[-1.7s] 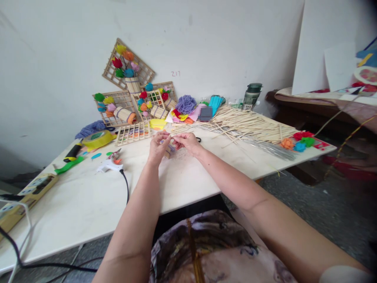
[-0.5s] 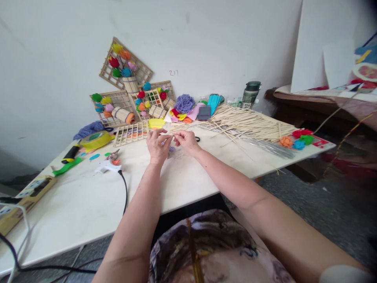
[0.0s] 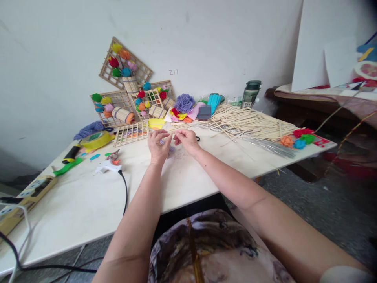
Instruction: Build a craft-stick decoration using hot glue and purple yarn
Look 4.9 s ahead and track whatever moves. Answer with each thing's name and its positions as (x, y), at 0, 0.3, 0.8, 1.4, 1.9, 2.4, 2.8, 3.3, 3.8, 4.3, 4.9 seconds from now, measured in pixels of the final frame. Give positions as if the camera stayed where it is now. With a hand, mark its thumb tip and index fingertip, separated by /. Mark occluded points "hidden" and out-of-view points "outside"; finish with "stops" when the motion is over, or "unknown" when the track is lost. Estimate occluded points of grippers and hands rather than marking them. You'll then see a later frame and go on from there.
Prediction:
thin wooden stick: (171, 134) (171, 134) (171, 134) (153, 135) (151, 135) (151, 135) (158, 135) (148, 132) hidden hidden (169, 136)
left hand: (171, 135)/(169, 138) (168, 136)/(165, 140) (169, 135)/(169, 139) (153, 133)/(152, 140) (152, 134)/(152, 140) (152, 135)/(150, 141) (160, 135)/(155, 138) (149, 134)/(151, 141) (151, 142)/(150, 143) (154, 142)/(148, 144) (170, 137)/(170, 142)
right hand: (173, 132)/(174, 136) (172, 132)/(174, 135) (173, 131)/(174, 136) (172, 132)/(174, 136) (175, 129)/(178, 139) (169, 141)/(175, 141) (171, 139)/(175, 140) (179, 131)/(186, 138) (176, 140)/(175, 137) (173, 137)/(176, 136) (174, 136)/(175, 134)

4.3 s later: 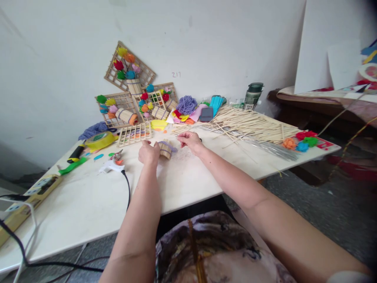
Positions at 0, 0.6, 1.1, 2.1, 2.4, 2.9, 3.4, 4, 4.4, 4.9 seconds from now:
left hand: (157, 143)/(151, 145) (173, 139)/(173, 143) (173, 138)/(172, 142) (170, 137)/(171, 142) (173, 139)/(174, 142) (173, 139)/(175, 141) (172, 138)/(174, 141) (173, 139)/(176, 141) (174, 140)/(174, 144) (176, 140)/(173, 145)
right hand: (175, 138)/(179, 137) (177, 137)/(177, 135) (175, 139)/(171, 135) (180, 135)/(175, 133) (180, 135)/(176, 132) (179, 135)/(175, 132) (179, 135)/(175, 131) (178, 136)/(176, 133) (175, 138)/(175, 139) (176, 137)/(177, 141)

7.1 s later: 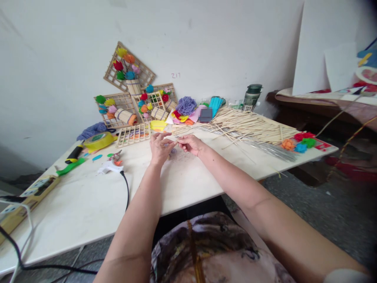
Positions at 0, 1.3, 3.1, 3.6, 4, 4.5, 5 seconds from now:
small craft-stick barrel tied with purple yarn: (171, 153) (171, 153) (171, 153) (164, 148) (162, 146) (163, 144) (166, 143)
left hand: (175, 142)/(174, 144) (173, 141)/(172, 143) (156, 147)/(149, 148) (155, 147)/(147, 145) (154, 143)/(151, 141) (152, 139)/(151, 141) (170, 150)/(164, 153)
right hand: (177, 141)/(179, 142) (179, 136)/(177, 138) (174, 142)/(173, 139) (168, 135)/(167, 138) (172, 137)/(169, 138) (173, 142)/(171, 136) (173, 145)/(168, 135)

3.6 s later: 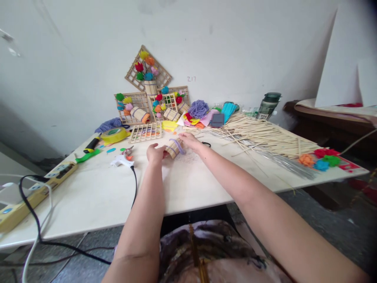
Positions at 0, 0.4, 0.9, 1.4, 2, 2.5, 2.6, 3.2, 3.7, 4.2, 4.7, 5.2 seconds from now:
left hand: (165, 146)/(158, 143) (164, 142)/(161, 140) (163, 138)/(161, 140) (179, 151)/(173, 153) (177, 144)/(175, 146) (181, 148)/(178, 150) (183, 148)/(180, 152) (184, 149)/(182, 154) (172, 140)/(171, 145) (172, 141)/(172, 143) (174, 140)/(175, 141) (179, 141)/(179, 144)
right hand: (179, 136)/(177, 139) (182, 139)/(179, 139) (182, 143)/(181, 137) (182, 147)/(178, 136) (181, 147)/(177, 135) (183, 144)/(179, 140) (181, 144)/(179, 145) (178, 145)/(180, 146) (178, 146)/(181, 149) (180, 143)/(182, 148) (184, 142)/(183, 146) (183, 141)/(181, 140)

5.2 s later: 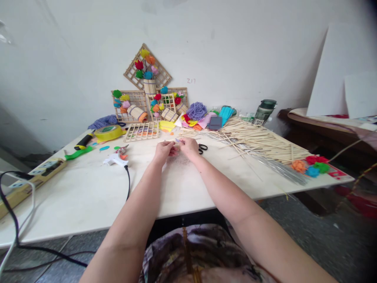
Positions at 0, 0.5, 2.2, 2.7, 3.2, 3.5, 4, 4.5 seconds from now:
left hand: (177, 142)/(176, 145) (177, 145)/(176, 146) (175, 149)/(179, 148) (179, 148)/(180, 149) (181, 151)/(180, 153) (182, 152)/(181, 154) (182, 150)/(180, 153) (182, 148)/(179, 148)
right hand: (180, 142)/(178, 141) (176, 148)/(175, 149) (176, 143)/(177, 148) (177, 143)/(178, 145) (178, 142)/(176, 144) (177, 142)/(175, 145) (177, 145)/(176, 144) (177, 144)/(178, 143)

